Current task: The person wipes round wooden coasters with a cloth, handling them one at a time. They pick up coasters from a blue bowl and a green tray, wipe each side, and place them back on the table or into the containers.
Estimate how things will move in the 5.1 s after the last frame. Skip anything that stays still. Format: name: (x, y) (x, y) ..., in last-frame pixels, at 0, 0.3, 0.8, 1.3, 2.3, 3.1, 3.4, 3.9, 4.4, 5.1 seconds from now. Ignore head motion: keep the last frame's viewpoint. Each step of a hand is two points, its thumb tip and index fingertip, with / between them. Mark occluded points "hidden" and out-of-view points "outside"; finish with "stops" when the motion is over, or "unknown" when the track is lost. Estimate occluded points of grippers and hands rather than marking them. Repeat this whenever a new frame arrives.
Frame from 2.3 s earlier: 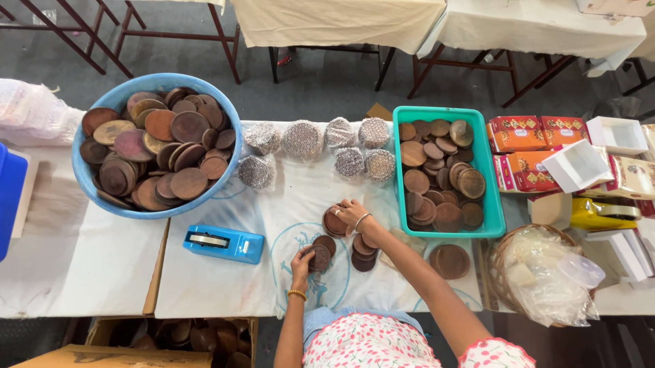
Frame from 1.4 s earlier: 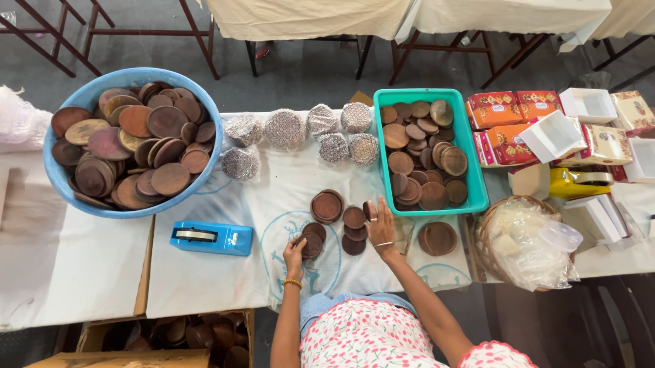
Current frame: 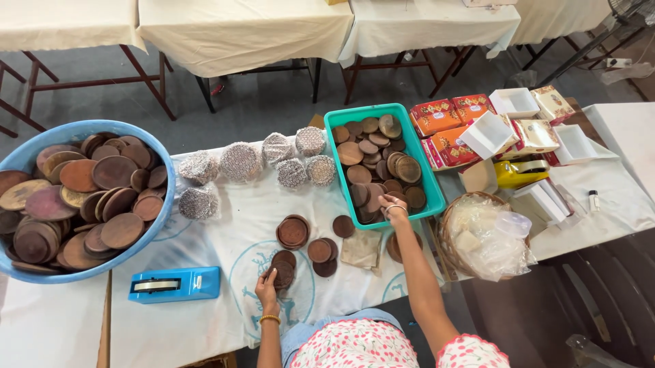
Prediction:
small pile of dark wooden coasters: (283, 270) (280, 272) (281, 271) (285, 268) (285, 268) (288, 261) (290, 262) (286, 268) (280, 279) (284, 283)
round brown wooden coaster: (414, 197) (414, 197) (414, 197) (414, 197) (411, 194) (293, 222) (292, 224) (387, 190) (402, 204) (402, 204)
left hand: (273, 268)/(271, 265) (271, 270)/(269, 267) (272, 269)/(270, 267) (277, 266)/(275, 264) (276, 267)/(272, 265) (280, 259)/(278, 257) (281, 260)/(280, 257) (278, 267)/(275, 263) (272, 272)/(267, 269) (278, 283)/(278, 274)
right hand: (378, 196)/(381, 194) (394, 198)/(399, 196) (387, 199)/(393, 195) (376, 217)/(387, 196) (403, 210)/(419, 180) (304, 239)/(292, 203) (305, 241)/(292, 207) (374, 202)/(401, 175) (408, 176)/(416, 167) (395, 158)/(402, 159)

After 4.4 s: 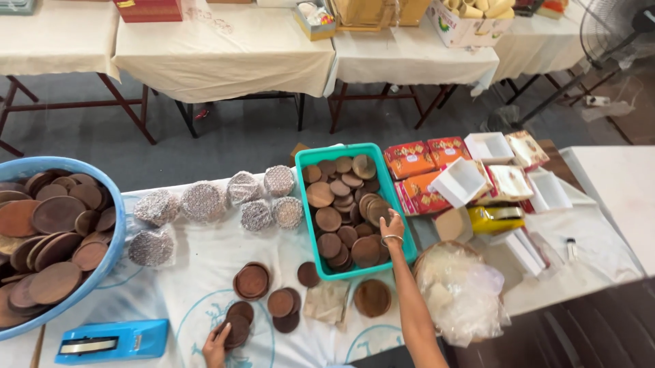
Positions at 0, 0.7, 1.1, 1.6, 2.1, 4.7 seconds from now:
small pile of dark wooden coasters: (237, 325) (242, 328) (234, 328) (237, 318) (234, 320) (245, 313)
small brown wooden coaster: hidden hidden (333, 205) (257, 271) (292, 237) hidden
left hand: (229, 318)/(224, 314) (234, 331)/(236, 320) (225, 325)/(223, 321) (235, 312)/(234, 307) stops
right hand: (381, 216)/(390, 207) (372, 193)/(380, 193) (339, 211)/(341, 211) (264, 270)/(270, 264) (302, 240)/(311, 233) (330, 245)/(332, 234)

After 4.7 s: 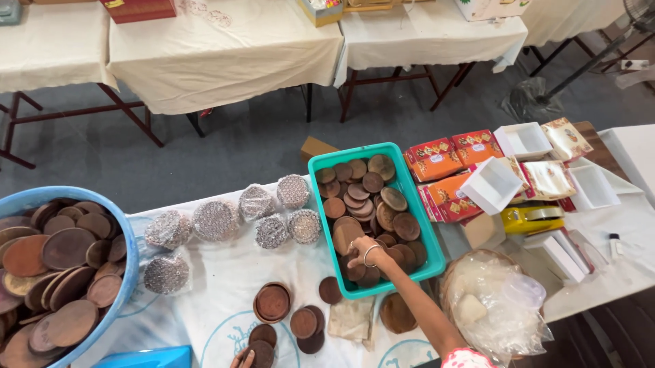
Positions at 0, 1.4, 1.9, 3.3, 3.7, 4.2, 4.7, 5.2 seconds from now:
small pile of dark wooden coasters: (261, 348) (269, 361) (257, 360) (248, 365) stops
rimmed reddish wooden coaster: hidden hidden (393, 246) (258, 298) (270, 297) hidden hidden hidden
left hand: (253, 347)/(250, 340) (255, 357)/(251, 349) (252, 352)/(245, 347) (246, 303)/(242, 299) (273, 308)/(262, 293) (293, 316)/(274, 298) (298, 318)/(278, 294) (304, 326)/(280, 294)
right hand: (349, 266)/(349, 252) (365, 206)/(378, 213) (389, 230)/(389, 233) (338, 305)/(343, 293) (347, 303)/(354, 294) (383, 267)/(385, 264) (374, 222)/(379, 213) (374, 207)/(374, 204)

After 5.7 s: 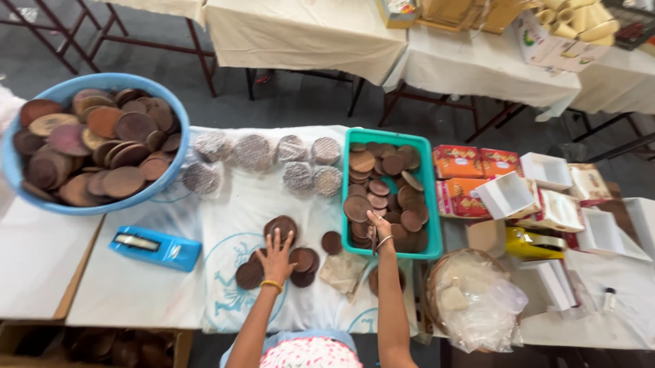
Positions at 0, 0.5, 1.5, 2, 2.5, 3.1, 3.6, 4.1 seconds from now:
rimmed brown wooden coaster: (358, 209) (282, 236) (285, 232) (282, 234) (278, 236) (279, 236) (326, 254) (290, 239)
left hand: (295, 266)/(290, 230) (258, 255)/(247, 238) (277, 270)/(283, 235) (264, 246)/(255, 222) (272, 257)/(262, 226) (276, 260)/(268, 225) (287, 256)/(279, 223) (253, 210)/(230, 195)
right hand: (369, 210)/(369, 212) (293, 235)/(299, 235) (290, 235)/(303, 231) (280, 240)/(300, 229) (280, 243)/(295, 231) (285, 238)/(297, 234) (331, 263)/(333, 263) (297, 243)/(309, 242)

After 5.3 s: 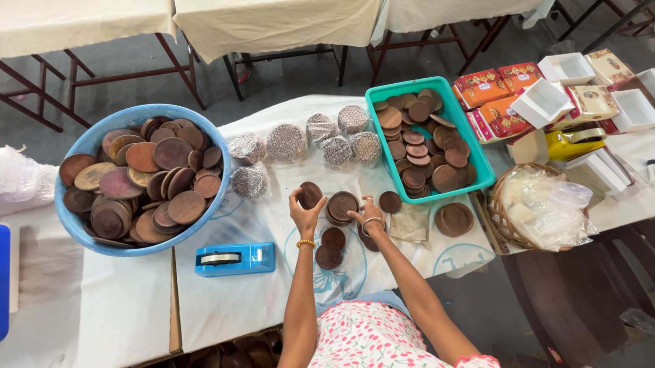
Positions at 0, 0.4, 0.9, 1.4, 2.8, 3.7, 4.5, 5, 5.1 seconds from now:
small dark wooden coaster: (390, 201) (390, 201) (390, 201) (390, 201) (390, 201) hidden (366, 212) (386, 192) hidden
dark brown wooden coaster: (372, 246) (372, 246) (372, 246) (372, 246) (372, 246) (387, 272) hidden hidden hidden
small pile of dark wooden coasters: (331, 249) (331, 249) (331, 249) (331, 249) (319, 247) (383, 207) hidden hidden hidden
stack of dark wooden coasters: (309, 195) (310, 196) (349, 211) (396, 228) hidden hidden hidden hidden hidden
stack of rimmed wooden coasters: hidden hidden hidden hidden (326, 215) (326, 215) (331, 210) (332, 207) (336, 206)
left hand: (325, 197)/(300, 188) (325, 198)/(300, 189) (360, 220)/(342, 197) (403, 243)/(391, 211) (323, 251)/(304, 244) (386, 208)/(377, 207) (333, 224)/(316, 211) (337, 227)/(320, 208) (343, 222)/(323, 201)
right hand: (347, 214)/(364, 197) (338, 226)/(360, 191) (362, 225)/(358, 227) (417, 219)/(404, 228) (359, 223)/(367, 208) (372, 262)/(378, 246) (362, 210)/(370, 186) (378, 204)/(385, 179) (391, 188)/(407, 164)

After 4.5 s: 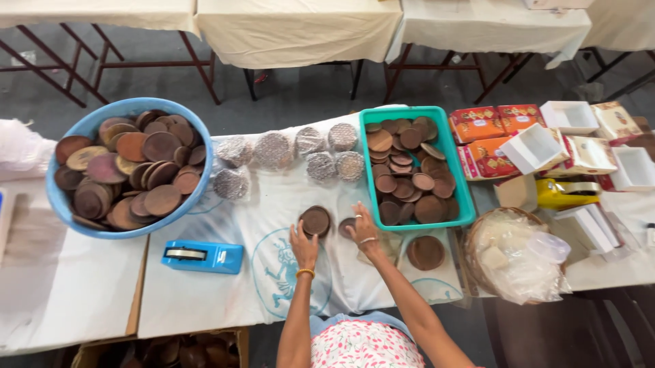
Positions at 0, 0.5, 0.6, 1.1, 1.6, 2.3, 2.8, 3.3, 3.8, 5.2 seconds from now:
round wooden coaster holder: (315, 222) (318, 219) (322, 219) (321, 216) (317, 214) (341, 222) (340, 218) (335, 222) (339, 216) (326, 216)
small dark wooden coaster: (348, 228) (371, 211) hidden hidden hidden hidden hidden hidden hidden hidden
stack of rimmed wooden coasters: (315, 220) (317, 217) (321, 217) (321, 214) (308, 211) (299, 214) (291, 229) (291, 229) (291, 233) (283, 232)
left hand: (316, 234)/(300, 219) (320, 238)/(305, 216) (326, 234)/(308, 209) (326, 229)/(311, 201) (322, 222)/(305, 202) (313, 225)/(289, 201) (344, 232)/(328, 197) (336, 229)/(320, 206) (290, 239)/(286, 234) (291, 236)/(294, 234)
right hand: (348, 225)/(358, 201) (364, 220)/(374, 196) (378, 207)/(397, 185) (368, 245)/(381, 224) (336, 226)/(343, 214) (357, 213)/(337, 209) (351, 216)/(334, 212) (340, 214)/(346, 202) (356, 207)/(338, 211) (366, 246)/(363, 237)

